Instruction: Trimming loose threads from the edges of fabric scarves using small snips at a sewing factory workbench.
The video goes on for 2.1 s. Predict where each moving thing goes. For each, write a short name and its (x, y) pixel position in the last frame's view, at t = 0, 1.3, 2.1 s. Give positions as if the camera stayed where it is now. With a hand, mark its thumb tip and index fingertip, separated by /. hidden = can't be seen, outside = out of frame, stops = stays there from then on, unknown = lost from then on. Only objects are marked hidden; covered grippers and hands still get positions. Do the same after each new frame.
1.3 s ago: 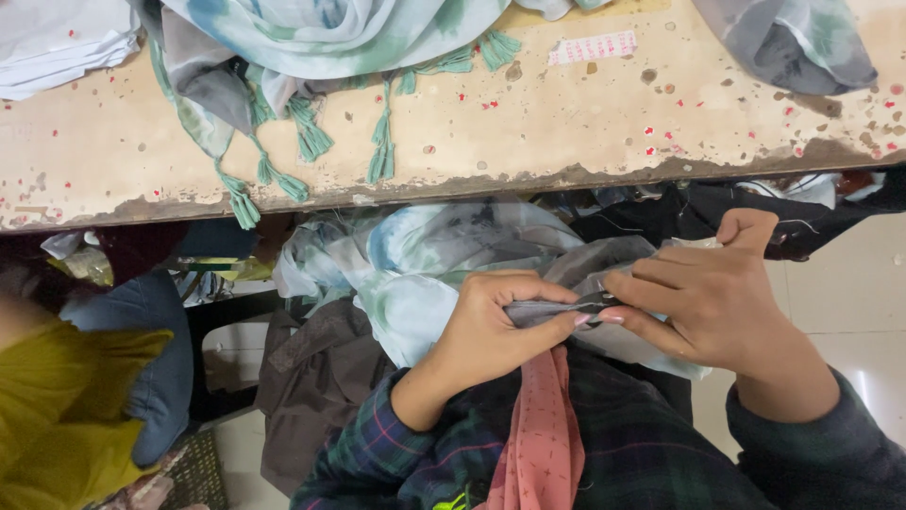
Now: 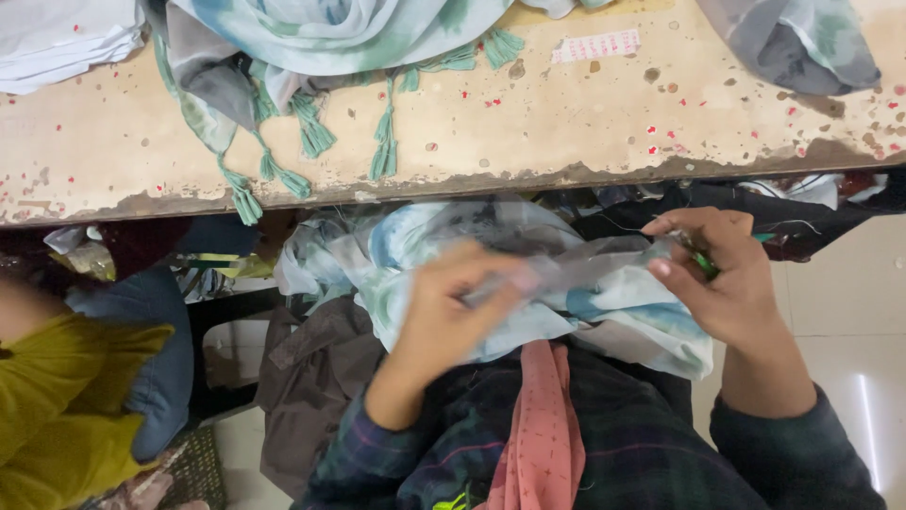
pale blue, green and grey scarf: (495, 276) (274, 315) (389, 264)
small green thread snips: (699, 259) (649, 280) (698, 290)
left hand: (513, 275)/(522, 276) (347, 256)/(316, 253) outside
right hand: (659, 258)/(653, 234) (626, 286)/(617, 271) (671, 284)/(669, 229)

